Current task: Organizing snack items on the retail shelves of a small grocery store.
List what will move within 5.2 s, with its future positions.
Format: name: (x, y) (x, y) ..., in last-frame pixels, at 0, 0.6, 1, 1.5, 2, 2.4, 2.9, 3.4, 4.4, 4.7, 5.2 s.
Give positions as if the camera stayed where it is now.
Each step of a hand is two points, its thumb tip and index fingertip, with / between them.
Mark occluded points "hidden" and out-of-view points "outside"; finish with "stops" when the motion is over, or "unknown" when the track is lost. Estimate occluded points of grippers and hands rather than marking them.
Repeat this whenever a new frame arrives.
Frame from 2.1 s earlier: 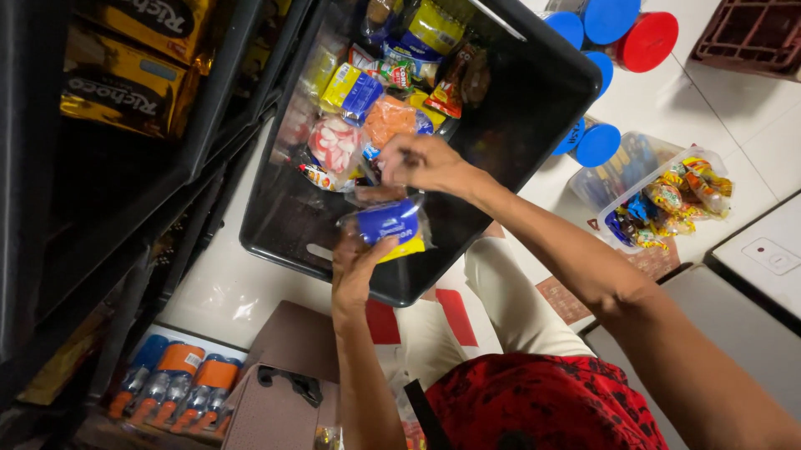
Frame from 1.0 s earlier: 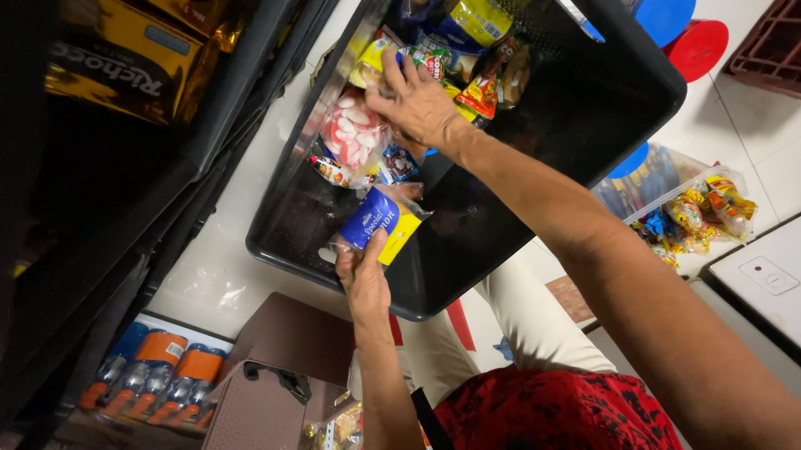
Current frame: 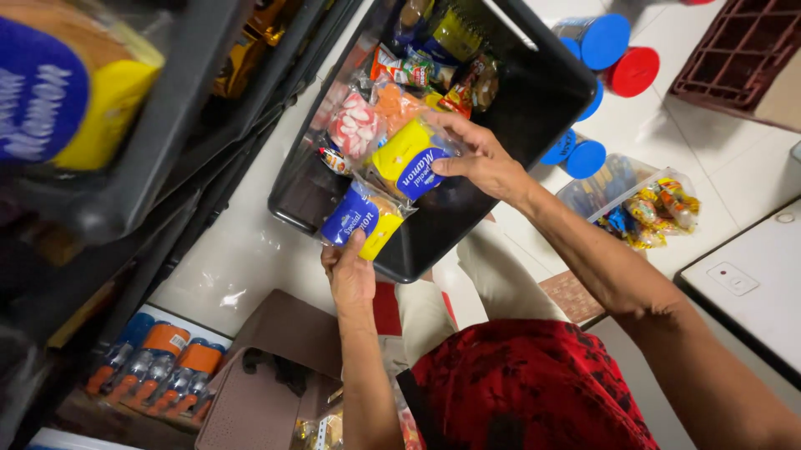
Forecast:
blue and yellow Special Mamon cake pack: (363, 221) (371, 236) (376, 255) (331, 271) (287, 244) (272, 223) (219, 220) (201, 200) (52, 150) (44, 120) (62, 92)
blue and yellow Special Mamon cake pack: (411, 159) (418, 174) (367, 212) (318, 215) (237, 196) (229, 157) (18, 60) (34, 39) (7, 75) hidden hidden
left hand: (360, 233)/(345, 217) (372, 247)/(352, 227) (380, 272)/(361, 238) (339, 289)/(313, 250) (300, 265)/(269, 226) (283, 247)/(253, 210) (237, 242)/(194, 212) (217, 220)/(176, 199) (66, 173)/(28, 164) (52, 142)/outside (74, 119)/outside
right hand: (435, 169)/(423, 121) (435, 152)/(429, 136) (394, 230)/(362, 182) (363, 221)/(324, 192) (291, 201)/(245, 136) (278, 163)/(243, 105) (95, 72)/outside (79, 10)/(90, 7) (77, 66)/(107, 52) (118, 105)/(107, 64) (127, 74)/(102, 38)

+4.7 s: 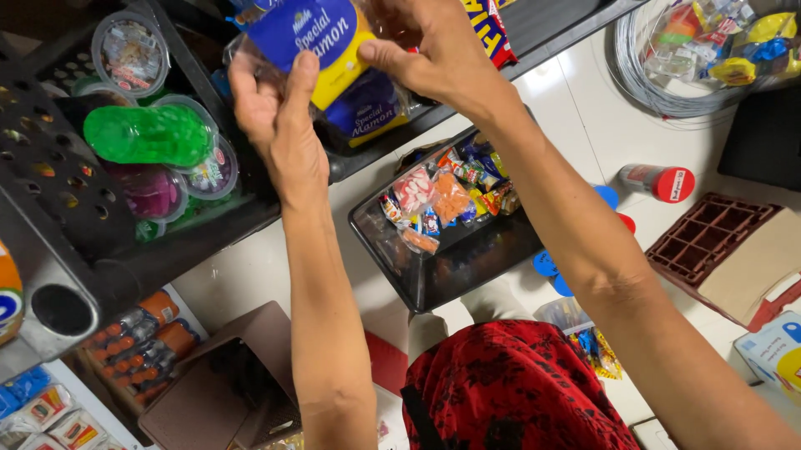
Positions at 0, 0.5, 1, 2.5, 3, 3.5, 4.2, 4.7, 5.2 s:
blue and yellow Special Mamon cake pack: (310, 40) (327, 25) (344, 79) stops
blue and yellow Special Mamon cake pack: (561, 138) (561, 138) (561, 138) (561, 138) (561, 138) (525, 125) (511, 155) (529, 180) (529, 200)
left hand: (307, 59)/(270, 29) (315, 47)/(253, 13) (308, 78)/(225, 59) (451, 273)/(449, 258) (458, 269)/(451, 250) (458, 259)/(452, 244) (456, 248)/(451, 237) (452, 229)/(458, 214) (489, 223)/(486, 187)
right hand: (362, 53)/(372, 19) (376, 32)/outside (459, 38)/(461, 50) (515, 258)/(513, 252) (502, 196)/(503, 185) (494, 168)/(491, 136) (487, 192)/(490, 166) (476, 234)/(477, 216) (514, 248)/(516, 228)

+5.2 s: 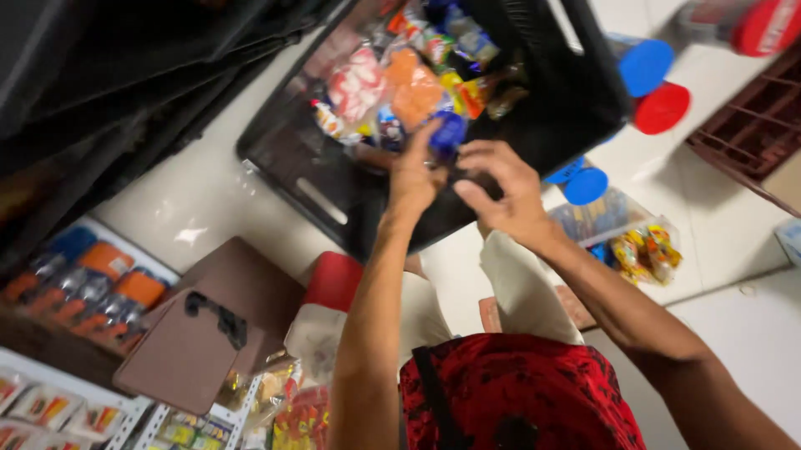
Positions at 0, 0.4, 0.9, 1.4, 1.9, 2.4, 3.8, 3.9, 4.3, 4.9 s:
blue and yellow Special Mamon cake pack: (444, 131) (449, 140) (441, 139) (431, 138) (421, 123) (393, 153) (403, 334) (386, 333) (415, 326) (496, 318)
blue and yellow Special Mamon cake pack: (406, 30) (406, 30) (406, 30) (406, 30) (452, 27) (438, 67) (424, 256) (406, 262) (413, 258) (451, 223)
left hand: (440, 163)/(428, 121) (437, 170)/(454, 142) (433, 186)/(440, 168) (422, 178)/(403, 149) (408, 174)/(393, 152) (380, 192)/(375, 170) (372, 303)/(386, 260) (356, 306)/(371, 262) (355, 297)/(368, 258) (385, 263)/(400, 218)
right hand: (460, 190)/(459, 166) (412, 325)/(346, 318) (401, 191)/(396, 169) (453, 84)/(442, 35) (434, 64)/(435, 44) (470, 88)/(472, 69) (420, 226)/(402, 203) (420, 251)/(400, 213) (439, 304)/(429, 242) (457, 244)/(461, 205)

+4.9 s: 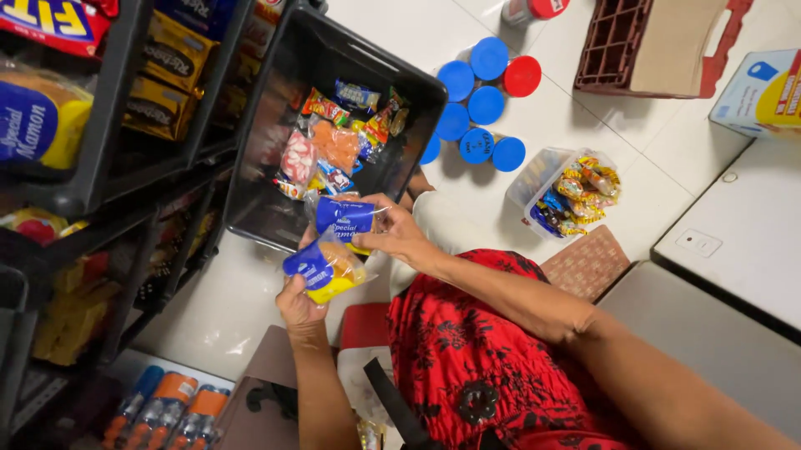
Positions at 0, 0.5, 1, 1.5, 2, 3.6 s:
blue and yellow Special Mamon cake pack: (325, 269) (340, 265) (309, 272) (244, 269) (199, 261) (101, 264)
blue and yellow Special Mamon cake pack: (347, 221) (348, 222) (321, 216) (253, 185) (42, 76) hidden
left hand: (299, 273)/(313, 232) (319, 269)/(323, 233) (310, 274)/(313, 232) (276, 278)/(267, 247) (251, 256)/(234, 235) (172, 252)/(172, 220)
right hand: (359, 239)/(356, 205) (366, 241)/(357, 207) (347, 229)/(341, 195) (306, 202)/(288, 151) (142, 101)/(107, 21) unknown

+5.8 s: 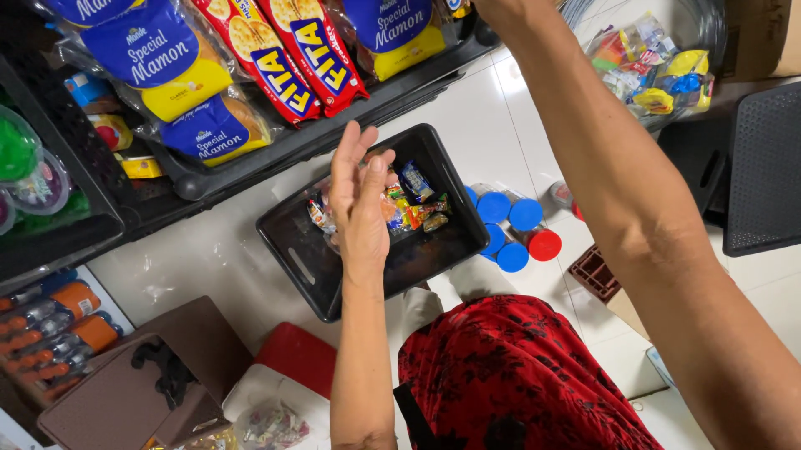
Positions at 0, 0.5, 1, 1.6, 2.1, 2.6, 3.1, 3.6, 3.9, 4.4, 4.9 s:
left hand: (375, 161)/(353, 126) (374, 164)/(357, 133) (374, 156)/(347, 126) (382, 163)/(360, 118) (380, 163)/(356, 100) (379, 149)/(352, 93) (400, 130)/(375, 78) (404, 128)/(370, 64) (402, 126)/(363, 62) (405, 133)/(367, 67) (390, 274)/(380, 275)

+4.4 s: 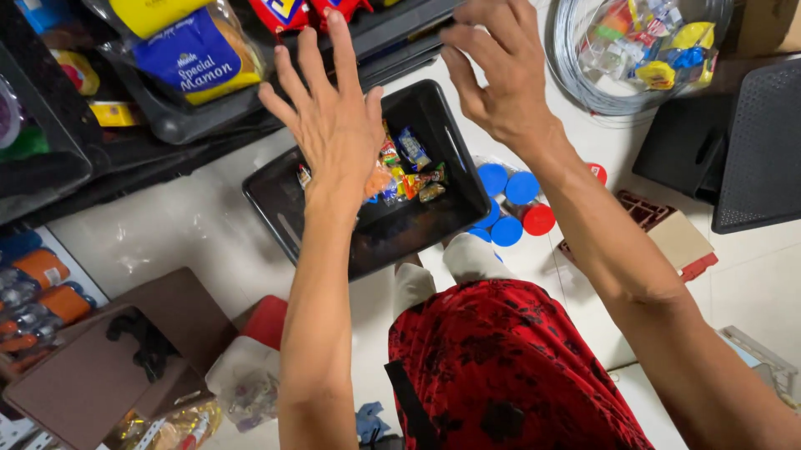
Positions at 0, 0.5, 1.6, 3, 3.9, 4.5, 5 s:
blue and yellow Special Mamon cake pack: hidden hidden (378, 230) (378, 230) (378, 230) (381, 237) (353, 321)
clear bag of orange candies: (377, 180) (377, 180) (377, 180) (381, 164) stops
left hand: (377, 95)/(330, 20) (369, 243)/(359, 244) (352, 306)/(336, 288) (358, 306)/(343, 287) (360, 302)/(345, 281) (360, 298)/(344, 280) (354, 297)/(339, 277)
right hand: (455, 50)/(450, 40) (482, 178)/(482, 174) (376, 266)/(368, 254) (417, 209)/(392, 184) (409, 207)/(419, 189) (404, 222)/(409, 216) (398, 274)/(403, 269)

